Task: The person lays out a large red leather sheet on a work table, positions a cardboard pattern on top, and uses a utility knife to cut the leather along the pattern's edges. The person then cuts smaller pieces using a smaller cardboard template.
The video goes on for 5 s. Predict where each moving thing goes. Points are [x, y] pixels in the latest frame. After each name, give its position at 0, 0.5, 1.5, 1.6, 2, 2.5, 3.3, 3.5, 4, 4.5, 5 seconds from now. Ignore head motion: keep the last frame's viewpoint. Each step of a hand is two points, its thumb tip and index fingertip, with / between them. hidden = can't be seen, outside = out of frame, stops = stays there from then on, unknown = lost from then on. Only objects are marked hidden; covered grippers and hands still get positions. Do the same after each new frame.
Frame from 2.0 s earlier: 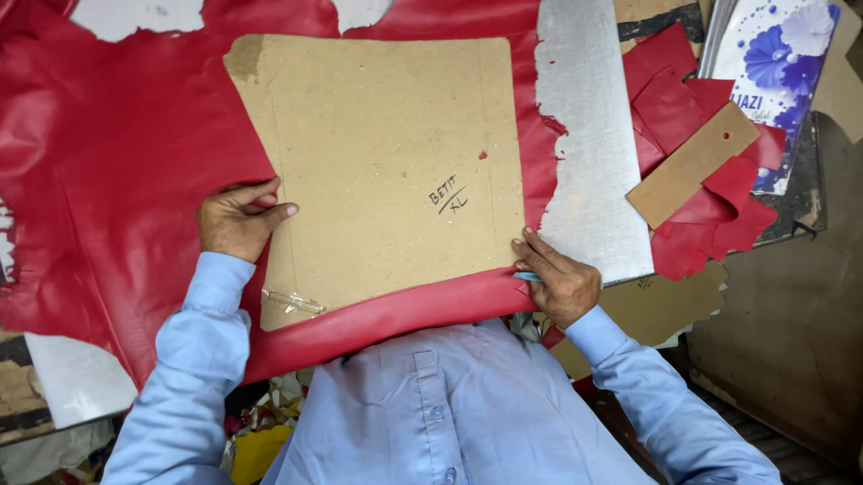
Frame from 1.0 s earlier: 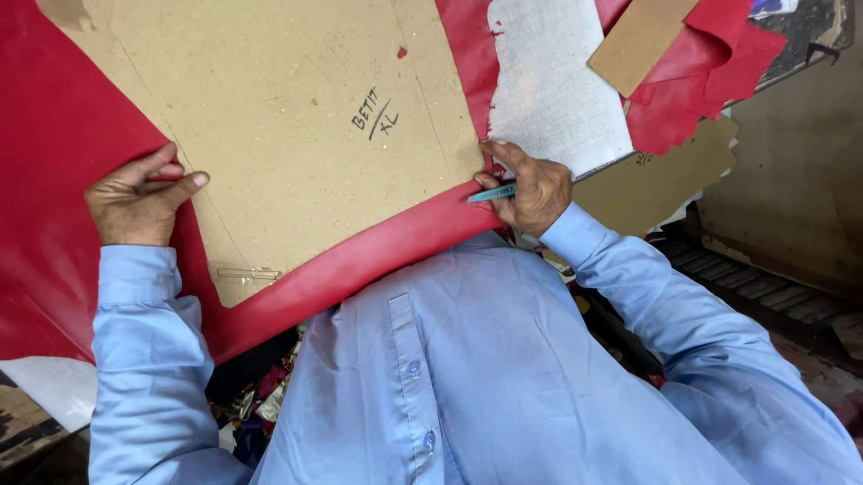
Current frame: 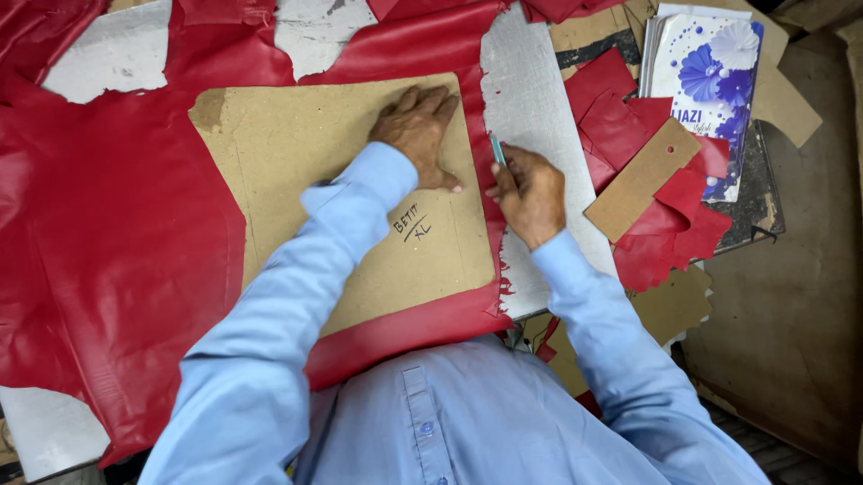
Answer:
large cardboard pattern: [353, 202] [347, 193] [343, 207] [343, 207] [343, 207] [343, 207] [336, 227] [320, 243] stops
teal utility knife: [498, 151] [464, 95] [546, 269] [555, 287] [529, 126] [479, 195] [472, 191] [407, 151] [156, 118] [102, 126] [143, 117]
large red leather sheet: [101, 242] [101, 242] [101, 242] [101, 242] [101, 242] [101, 242] [67, 323] [85, 335] outside stops
narrow red leather strip: hidden hidden [492, 180] [565, 291] hidden hidden hidden hidden hidden hidden hidden
left hand: [452, 195]/[454, 102] [453, 206]/[450, 91] [451, 209]/[441, 93] [449, 204]/[434, 91] [414, 233]/[400, 202] [101, 289]/[22, 292] outside [83, 138]/[40, 121] [73, 129]/[52, 137] [68, 123]/[46, 127] [68, 122]/[42, 126]
right hand: [496, 172]/[497, 155] [462, 95]/[462, 79] [533, 229]/[524, 228] [571, 276]/[554, 281] [542, 135]/[534, 115] [459, 205]/[474, 179] [449, 194]/[467, 182] [413, 160]/[410, 152] [173, 132]/[134, 117] [131, 129]/[105, 122] [164, 112]/[140, 110]

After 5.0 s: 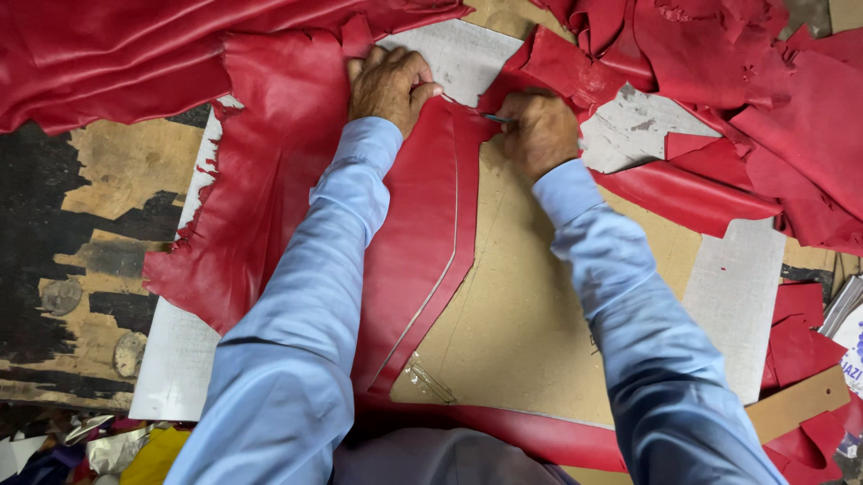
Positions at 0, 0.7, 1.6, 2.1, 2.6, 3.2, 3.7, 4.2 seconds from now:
large cardboard pattern: [546, 290] [546, 290] [546, 290] [546, 290] [546, 290] [546, 290] [541, 315] [554, 325]
teal utility knife: [499, 120] [475, 107] [476, 103] [476, 101] [487, 102] [676, 427] [666, 443] [674, 451]
large red leather sheet: [276, 216] [282, 219] [289, 214] [290, 212] [288, 218] [368, 234] [441, 341] [441, 341]
ragged red leather offcut with holes: [560, 78] [563, 86] [556, 93] [574, 85] [580, 89] [545, 144] stops
left hand: [442, 87]/[425, 79] [442, 95]/[427, 90] [440, 91]/[427, 89] [445, 91]/[432, 86] [432, 92]/[424, 89] [432, 79]/[427, 61] [433, 404]/[415, 349] [451, 419]/[427, 364]
right hand: [516, 127]/[504, 115] [480, 117]/[471, 103] [463, 143]/[456, 129] [487, 108]/[463, 101] [501, 101]/[476, 94] [654, 405]/[670, 395] [642, 433]/[655, 417] [641, 436]/[666, 416]

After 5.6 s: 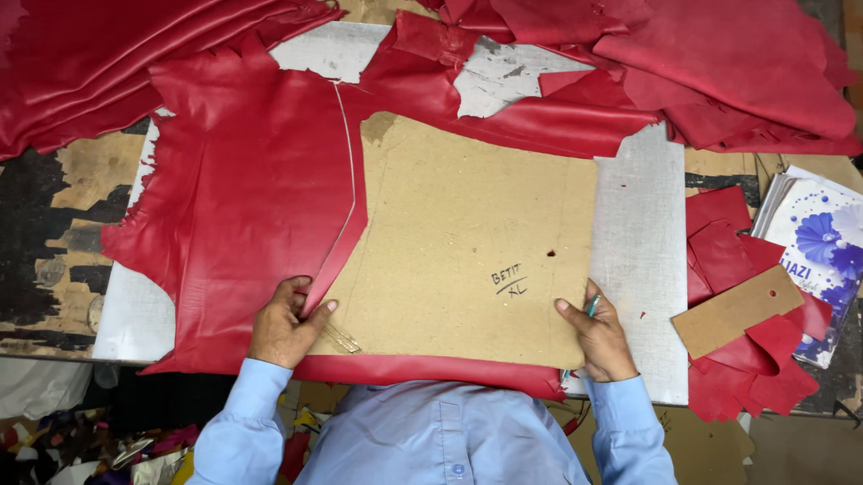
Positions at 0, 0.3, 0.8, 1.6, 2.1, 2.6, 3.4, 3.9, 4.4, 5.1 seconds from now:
large cardboard pattern: [465, 245] [483, 238] [486, 238] [469, 237] [569, 169] [602, 171] [630, 241] [676, 358] [722, 475] hidden
teal utility knife: [593, 306] [601, 304] [604, 304] [598, 307] [659, 308] [676, 314] [740, 378] [728, 460] outside [599, 268]
large red leather panel: [458, 242] [460, 236] [459, 236] [449, 238] [422, 268] [403, 258] [407, 264] [416, 242] [437, 247] [455, 218]
left hand: [334, 304]/[313, 279] [298, 344]/[309, 317] [300, 324]/[292, 330] [285, 314]/[289, 310] [322, 299]/[312, 278] [303, 232]/[271, 204] [328, 98]/[329, 95] [348, 61]/[329, 93] [366, 153]/[351, 126] [428, 175]/[452, 144]
right hand: [557, 303]/[562, 271] [567, 302]/[571, 270] [570, 301]/[573, 271] [563, 302]/[569, 270] [626, 292]/[644, 262] [649, 292]/[671, 263] [708, 361]/[730, 344] unknown

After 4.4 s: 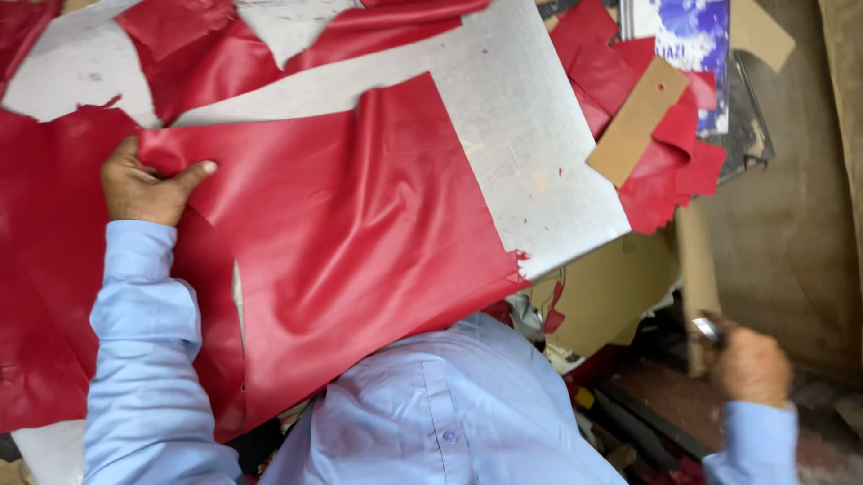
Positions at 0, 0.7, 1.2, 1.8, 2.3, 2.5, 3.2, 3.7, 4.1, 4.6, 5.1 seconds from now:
teal utility knife: [707, 329] [507, 167] [520, 176] [483, 30] [490, 251] [643, 206] [677, 206] [452, 193] [429, 188] [432, 201] [433, 207]
small rectangular cardboard template: [636, 121] [636, 121] [636, 121] [636, 121] [636, 121] [624, 173] [638, 170] [423, 256] [379, 236] [372, 240] [372, 248]
large red leather panel: [351, 229] [325, 204] [148, 35] [131, 22] hidden hidden hidden hidden hidden hidden hidden
ragged red leather offcut with holes: [202, 54] [202, 54] [202, 54] [180, 89] [175, 271] [185, 302] stops
left hand: [220, 178]/[186, 158] [269, 176]/[277, 130] outside [144, 102]/[138, 89] [169, 333]/[151, 330] [384, 331]/[339, 269] [475, 348]/[435, 258] [391, 320]/[365, 276] [390, 310]/[355, 277] [382, 303]/[355, 278] [380, 305]/[355, 281]
right hand: [713, 342]/[718, 315] [500, 152]/[514, 159] [511, 166]/[524, 165] [456, 37]/[470, 36] [467, 257]/[469, 247] [590, 201]/[625, 194] [630, 195]/[645, 187] [446, 215]/[430, 211] [409, 213]/[403, 177] [417, 212]/[411, 189] [419, 213]/[411, 196]

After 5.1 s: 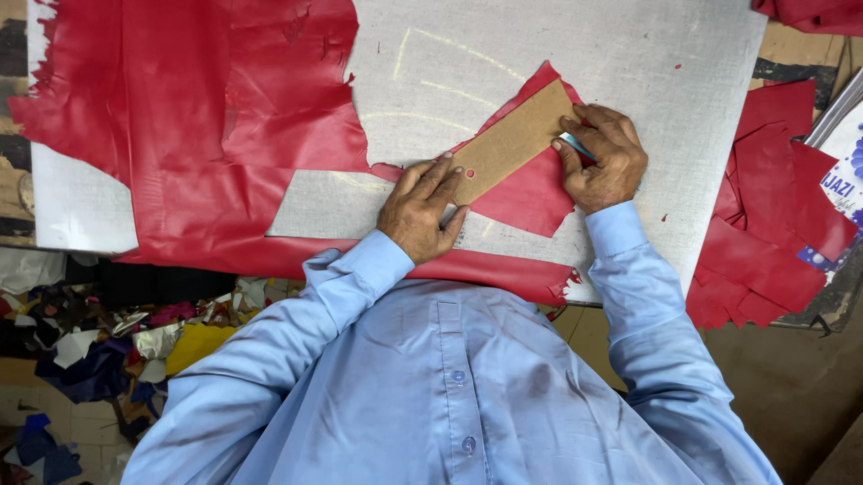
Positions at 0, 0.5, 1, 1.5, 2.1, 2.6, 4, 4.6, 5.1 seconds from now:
teal utility knife: [576, 145] [657, 93] [426, 155] [591, 53] [567, 78] [468, 190] [604, 99] [687, 89] [668, 235]
small rectangular cardboard template: [508, 143] [495, 142] [500, 121] [501, 133] [516, 125] [513, 126] [516, 137] [491, 66] [629, 198]
small red leather rectangle: hidden hidden hidden hidden hidden hidden hidden [619, 98] [806, 201]
left hand: [462, 207]/[457, 168] [458, 216]/[462, 181] [446, 221]/[466, 185] [449, 221]/[466, 189] [473, 152]/[517, 111] [460, 141]/[532, 115] [479, 155]/[510, 116] [458, 134]/[453, 105] [561, 237]/[576, 199]
right hand: [556, 143]/[564, 120] [637, 92]/[658, 72] [452, 154]/[426, 150] [619, 58]/[599, 52] [581, 109]/[573, 96] [471, 202]/[468, 171] [635, 108]/[616, 93] [651, 98]/[677, 87] [655, 229]/[655, 219]

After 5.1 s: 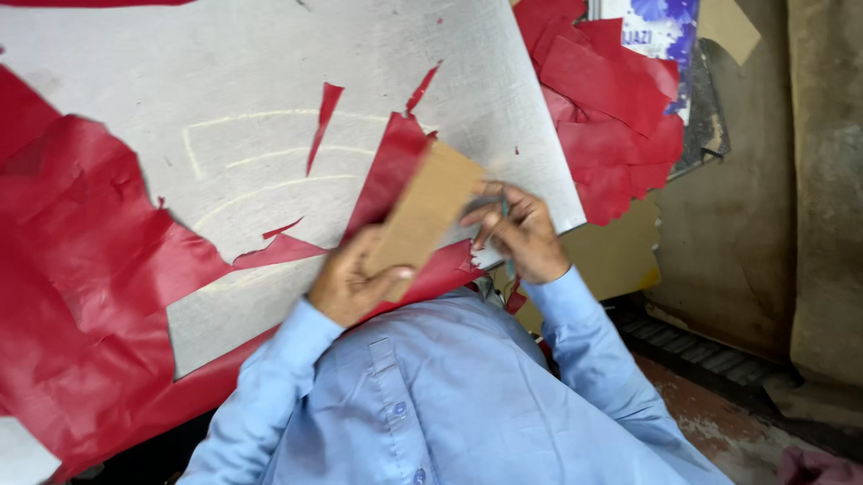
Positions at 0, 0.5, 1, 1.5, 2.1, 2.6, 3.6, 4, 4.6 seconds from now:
teal utility knife: [502, 210] [486, 160] [553, 115] [566, 258] [542, 213] [414, 169] [423, 150] [421, 141] [571, 92]
small rectangular cardboard template: [422, 218] [493, 108] [493, 108] [493, 108] [493, 108] [493, 108] [493, 108] [493, 108] [529, 76]
ragged red leather offcut with holes: [115, 222] [115, 222] [123, 185] [171, 231] [307, 198] [318, 190] [325, 189] [325, 202] [316, 213]
triangular red leather scrap: [388, 168] [388, 168] [474, 130] [546, 318] hidden hidden hidden hidden hidden
left hand: [409, 269]/[402, 230] [334, 251]/[318, 229] [296, 236]/[285, 219] [313, 162]/[320, 155] [228, 160]/[156, 119] [231, 172]/[220, 172] [239, 190]/[217, 189] [298, 242]/[234, 207] [385, 296]/[326, 204]
right hand: [486, 213]/[485, 202] [465, 170]/[470, 155] [519, 113]/[536, 119] [560, 280]/[545, 271] [504, 226]/[512, 211] [392, 190]/[412, 190] [406, 169]/[417, 159] [395, 158]/[408, 141] [527, 103]/[559, 93]

